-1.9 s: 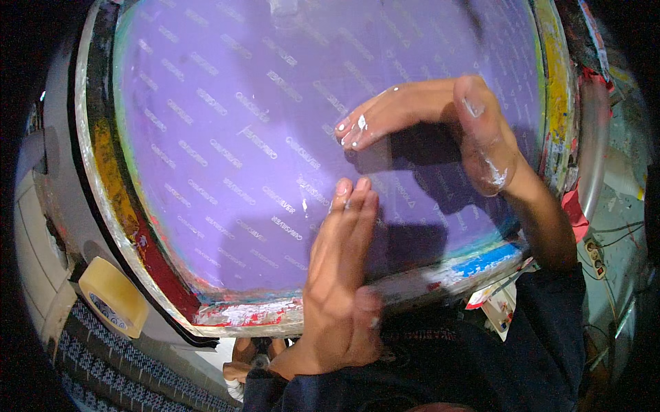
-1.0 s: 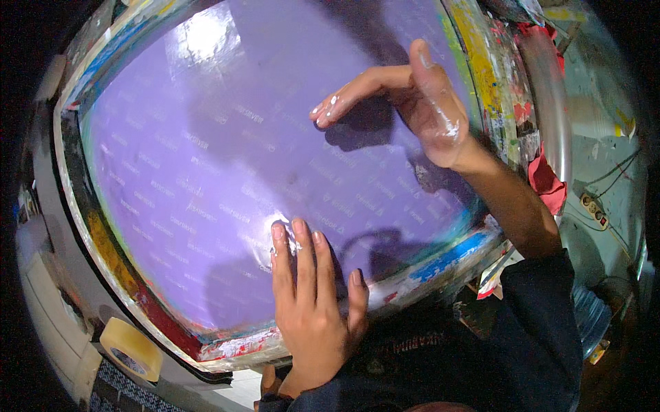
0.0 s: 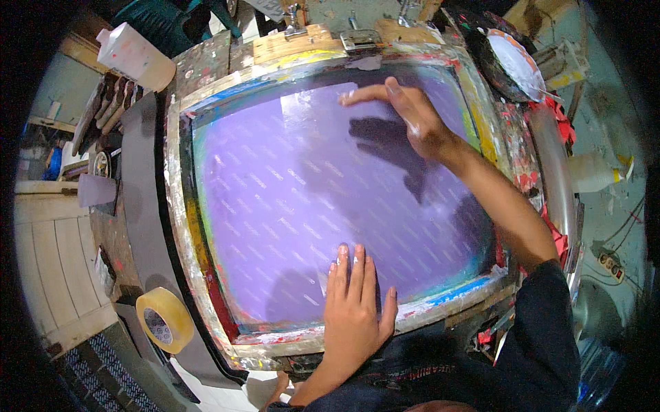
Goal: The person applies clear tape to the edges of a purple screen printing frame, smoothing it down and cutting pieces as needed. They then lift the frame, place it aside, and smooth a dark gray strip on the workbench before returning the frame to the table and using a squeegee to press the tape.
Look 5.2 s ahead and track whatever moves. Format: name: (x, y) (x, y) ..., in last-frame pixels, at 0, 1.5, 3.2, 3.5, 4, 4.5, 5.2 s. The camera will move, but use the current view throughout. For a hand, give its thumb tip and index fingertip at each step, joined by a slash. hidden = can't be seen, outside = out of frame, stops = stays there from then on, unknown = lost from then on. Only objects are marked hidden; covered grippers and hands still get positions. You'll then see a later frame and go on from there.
left hand: (389, 292)/(369, 259) (401, 314)/(387, 281) (381, 367)/(390, 344) (377, 368)/(384, 345) (381, 366)/(387, 344) stops
right hand: (395, 80)/(352, 101) (353, 81)/(324, 102) (423, 346)/(428, 332) (423, 346)/(427, 332) (423, 348)/(429, 335) (422, 351)/(427, 338) (427, 346)/(430, 334)

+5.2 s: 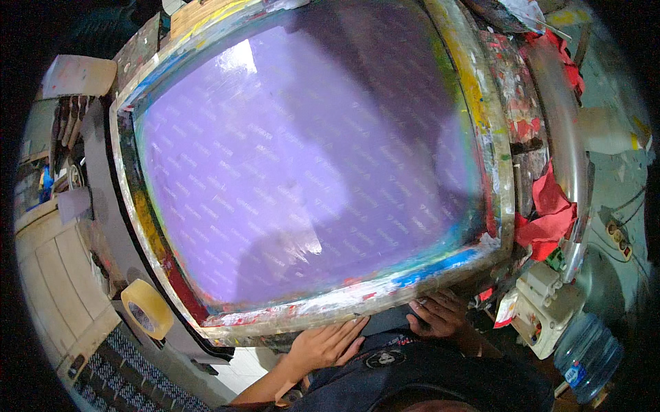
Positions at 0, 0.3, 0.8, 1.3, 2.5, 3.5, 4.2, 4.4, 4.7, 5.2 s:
left hand: (359, 340)/(363, 318) (363, 339)/(369, 318) (365, 343)/(369, 323) (363, 344)/(372, 325) (339, 315)/(347, 296) (221, 24)/(270, 25) (238, 9)/(287, 19) (237, 7)/(285, 20) (240, 7)/(288, 20) (229, 5)/(286, 17)

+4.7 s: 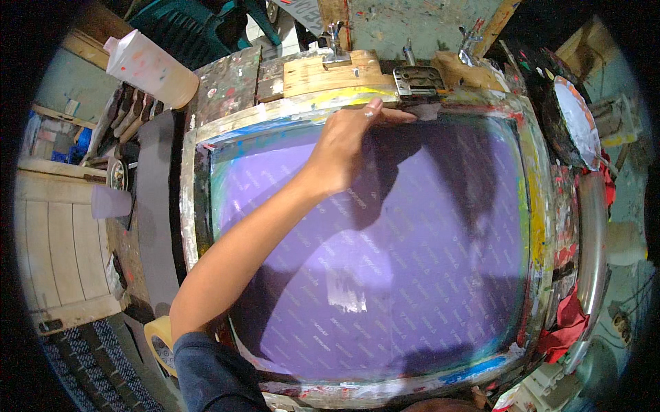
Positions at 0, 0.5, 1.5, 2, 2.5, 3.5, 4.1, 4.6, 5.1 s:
left hand: (376, 97)/(408, 124) (377, 98)/(411, 123) (482, 245)/(486, 241) (495, 283)/(490, 285) (492, 278)/(485, 284) (498, 283)/(493, 286) (396, 324)/(424, 307) (402, 321)/(437, 320) (404, 321)/(433, 312)

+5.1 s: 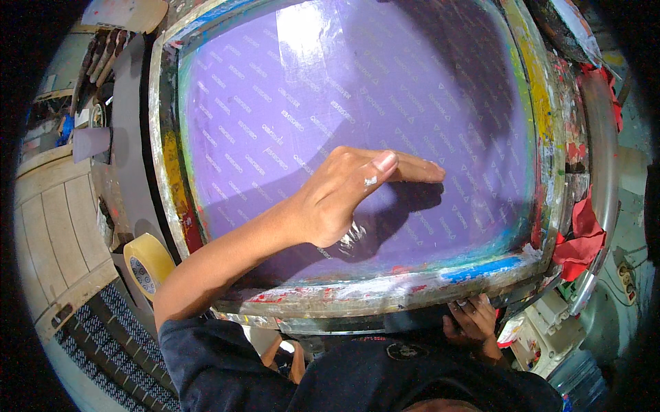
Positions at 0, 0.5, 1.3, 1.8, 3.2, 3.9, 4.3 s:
left hand: (385, 161)/(428, 174) (409, 206)/(444, 207) (392, 172)/(439, 196) (395, 180)/(434, 200) (436, 212)/(459, 154) (436, 218)/(456, 160) (433, 220)/(455, 154)

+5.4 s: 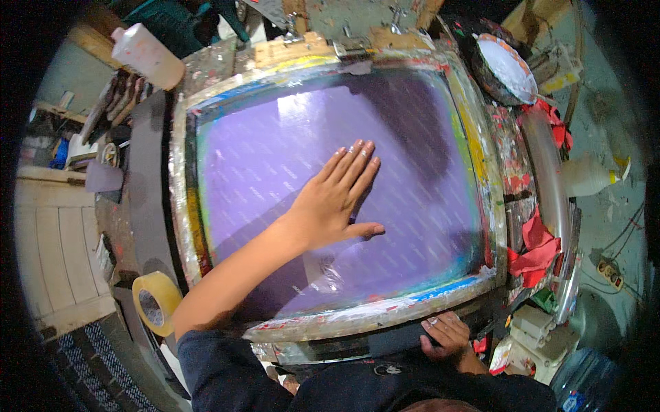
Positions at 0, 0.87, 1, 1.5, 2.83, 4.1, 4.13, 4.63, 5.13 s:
roll of clear yellowish tape: (157, 303) (157, 303) (157, 303) (157, 303) (311, 375) (357, 386) (356, 385) (354, 383) (355, 364)
left hand: (382, 230)/(375, 157) (354, 233)/(341, 180) (349, 275)/(336, 232) (355, 305)/(343, 279) (345, 383)/(322, 380) (349, 408)/(357, 396) (350, 409)/(357, 397) outside/(345, 397) (367, 375)/(343, 343)
right hand: (422, 335)/(422, 323) (423, 324)/(425, 311) (428, 326)/(428, 313) (402, 289)/(408, 264) (320, 359)/(329, 350) (397, 378)/(396, 367) (395, 378)/(395, 367) (404, 384)/(417, 368) (449, 330)/(449, 323)

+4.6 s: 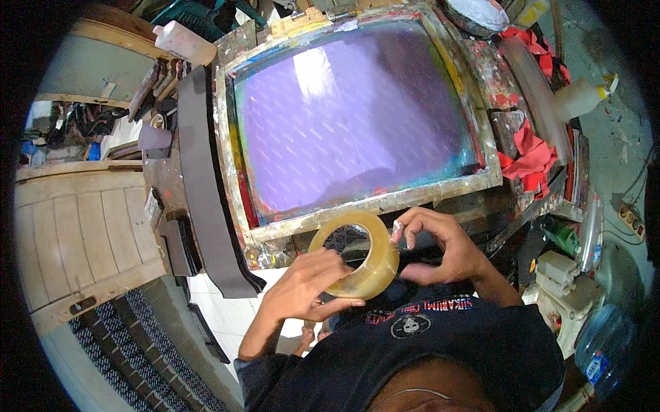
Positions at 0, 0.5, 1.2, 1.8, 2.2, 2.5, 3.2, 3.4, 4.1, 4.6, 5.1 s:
roll of clear yellowish tape: (354, 254) (343, 210) (249, 288) (184, 343) (189, 357) (184, 281) (200, 251) stops
long strip of clear tape: hidden (412, 203) (315, 158) (448, 356) (461, 355) (563, 113) (451, 73) (491, 31) (433, 92) (429, 86) (427, 87)
left hand: (360, 304)/(348, 278) (358, 229)/(341, 207) (260, 308)/(253, 302) (245, 407)/(220, 400) outside/(218, 406) (208, 298)/(194, 290) (499, 168)/(373, 16) (488, 123)/(474, 73) (367, 30)/(369, 29) (391, 19)/(385, 11) (387, 17)/(383, 12)
right hand: (403, 265)/(413, 246) (441, 212)/(442, 207) outside unknown

